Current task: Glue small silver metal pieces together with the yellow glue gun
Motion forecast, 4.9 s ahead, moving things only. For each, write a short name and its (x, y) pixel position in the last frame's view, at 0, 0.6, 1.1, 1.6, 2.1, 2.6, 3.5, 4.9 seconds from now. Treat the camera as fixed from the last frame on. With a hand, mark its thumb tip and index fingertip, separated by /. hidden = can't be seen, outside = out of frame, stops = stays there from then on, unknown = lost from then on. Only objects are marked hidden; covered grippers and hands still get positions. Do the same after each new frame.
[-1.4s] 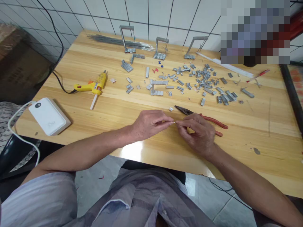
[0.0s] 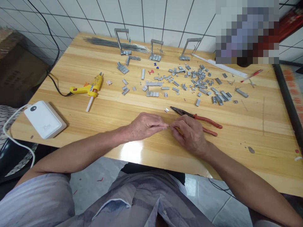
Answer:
short thin metal wire: (169, 126) (165, 120) (236, 103) (275, 124) (242, 106) stops
long thin metal wire: (264, 117) (264, 117) hidden hidden hidden (261, 116) (168, 120) (165, 131)
left hand: (168, 128)/(169, 129) (163, 123)/(163, 120) (161, 119)/(162, 119) (162, 120)/(162, 124) (160, 114)/(165, 114) (161, 115)/(165, 113) (165, 111)/(162, 115) (167, 137)/(160, 140)
right hand: (173, 125)/(171, 128) (173, 122)/(169, 123) (241, 99)/(242, 93) (277, 120)/(283, 126) (260, 120)/(269, 124) (261, 121)/(267, 127) (177, 126)/(174, 128) (175, 127)/(173, 115)

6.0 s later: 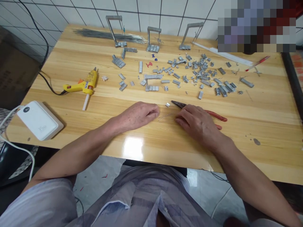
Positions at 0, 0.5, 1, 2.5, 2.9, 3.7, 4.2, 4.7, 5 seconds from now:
long thin metal wire: (163, 116) (163, 116) (163, 116) (166, 118) (171, 121) (169, 129) (162, 129) (161, 126) (154, 119)
left hand: (156, 114)/(156, 119) (156, 114)/(156, 119) (157, 113)/(156, 118) (168, 122)/(167, 119) (171, 118)/(175, 112) (176, 122)/(171, 130) (174, 126)/(166, 135) (171, 119)/(166, 128) (167, 105)/(165, 112)
right hand: (179, 117)/(177, 120) (179, 118)/(180, 121) (178, 119)/(179, 122) (179, 121)/(177, 125) (177, 122)/(177, 127) (172, 119)/(171, 119) (171, 119)/(173, 121) (174, 118)/(174, 116) (193, 119)/(195, 108)

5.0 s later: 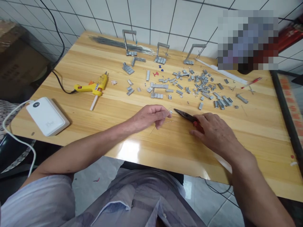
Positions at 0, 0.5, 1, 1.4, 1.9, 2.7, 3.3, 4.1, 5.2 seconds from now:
red-handled needle-nose pliers: (195, 120) (260, 102) (217, 113) (197, 119) (192, 122) (192, 122) (194, 122) (194, 122) (194, 125)
long thin metal wire: (159, 125) (160, 121) (158, 118) (160, 120) (158, 123) stops
left hand: (172, 113)/(169, 119) (172, 112)/(170, 117) (169, 106)/(168, 114) (171, 109)/(170, 118) (172, 114)/(171, 125) (172, 114)/(170, 125) (172, 115)/(170, 125) (173, 116)/(169, 126) (171, 117)/(167, 127)
right hand: (193, 127)/(195, 117) (244, 109)/(227, 103) unknown

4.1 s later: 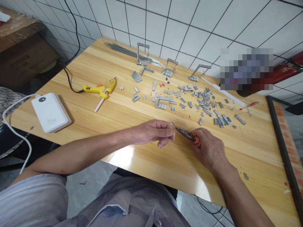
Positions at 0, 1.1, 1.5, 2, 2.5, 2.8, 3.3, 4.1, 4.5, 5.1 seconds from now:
red-handled needle-nose pliers: (194, 137) (193, 140) (194, 136) (196, 136) (194, 136) (195, 136) (192, 137) (191, 141) (194, 144) (197, 142)
long thin metal wire: (162, 136) (162, 137) (162, 132) (164, 130) (163, 130) (163, 130) (161, 133) (160, 132) (164, 129) (169, 124)
left hand: (177, 132)/(172, 140) (175, 133)/(169, 141) (176, 128)/(171, 136) (175, 130)/(173, 132) (173, 130)/(172, 133) (173, 130)/(172, 132) (173, 131)/(166, 135) (171, 131)/(165, 136) (170, 124)/(168, 131) (168, 126)/(168, 128)
right hand: (194, 139)/(191, 135) (194, 140)/(190, 138) (192, 139)/(189, 133) (197, 139)/(193, 134) (197, 138)/(192, 135) (196, 138)/(193, 136) (194, 138)/(191, 136) (193, 143)/(191, 144) (195, 145)/(197, 150) (198, 146)/(200, 151)

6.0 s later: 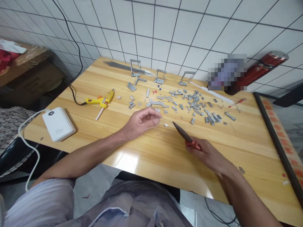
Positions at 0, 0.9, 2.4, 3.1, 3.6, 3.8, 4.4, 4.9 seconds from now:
red-handled needle-nose pliers: (190, 141) (179, 139) (193, 125) (185, 121) (191, 132) (192, 135) (189, 127) (192, 136)
long thin metal wire: (152, 123) (149, 126) (175, 101) (176, 74) (177, 90) (176, 73) (181, 92) (176, 75)
left hand: (161, 121)/(161, 119) (167, 118)/(168, 119) (193, 96)/(182, 91) (184, 87)/(175, 94) (187, 89)/(182, 89) (189, 93)/(178, 95) (193, 91)/(176, 95) (187, 91)/(185, 97)
right hand: (186, 145)/(192, 151) (174, 144)/(179, 149) (183, 135)/(188, 138) (181, 126)/(186, 131) (190, 150)/(194, 150) (193, 156)/(195, 155) (182, 131)/(186, 136) (189, 155)/(192, 153)

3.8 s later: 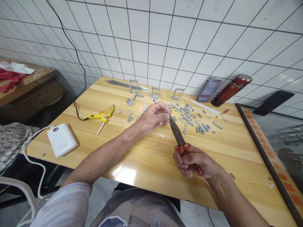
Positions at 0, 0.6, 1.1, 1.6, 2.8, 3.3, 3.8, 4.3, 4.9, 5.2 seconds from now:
red-handled needle-nose pliers: (182, 146) (180, 138) (182, 146) (181, 145) (180, 143) (179, 151) (179, 142) (179, 155) (180, 149) (180, 155)
long thin metal wire: (165, 98) (169, 112) (166, 99) (170, 114) (172, 114) (170, 98) (179, 98) (165, 112) (170, 114) (166, 108)
left hand: (174, 115)/(168, 114) (177, 113)/(166, 114) (172, 113)/(173, 115) (176, 117)/(169, 116) (177, 116)/(170, 116) (171, 112)/(174, 117) (175, 111)/(167, 113) (169, 116)/(168, 120) (172, 109)/(171, 116) (171, 115)/(169, 121)
right hand: (183, 164)/(186, 163) (175, 142)/(179, 146) (180, 163)/(183, 162) (175, 157)/(179, 157) (172, 146)/(177, 152) (176, 166)/(180, 165) (170, 148)/(176, 153) (182, 175)/(180, 174) (173, 161)/(178, 163) (182, 174)/(180, 173)

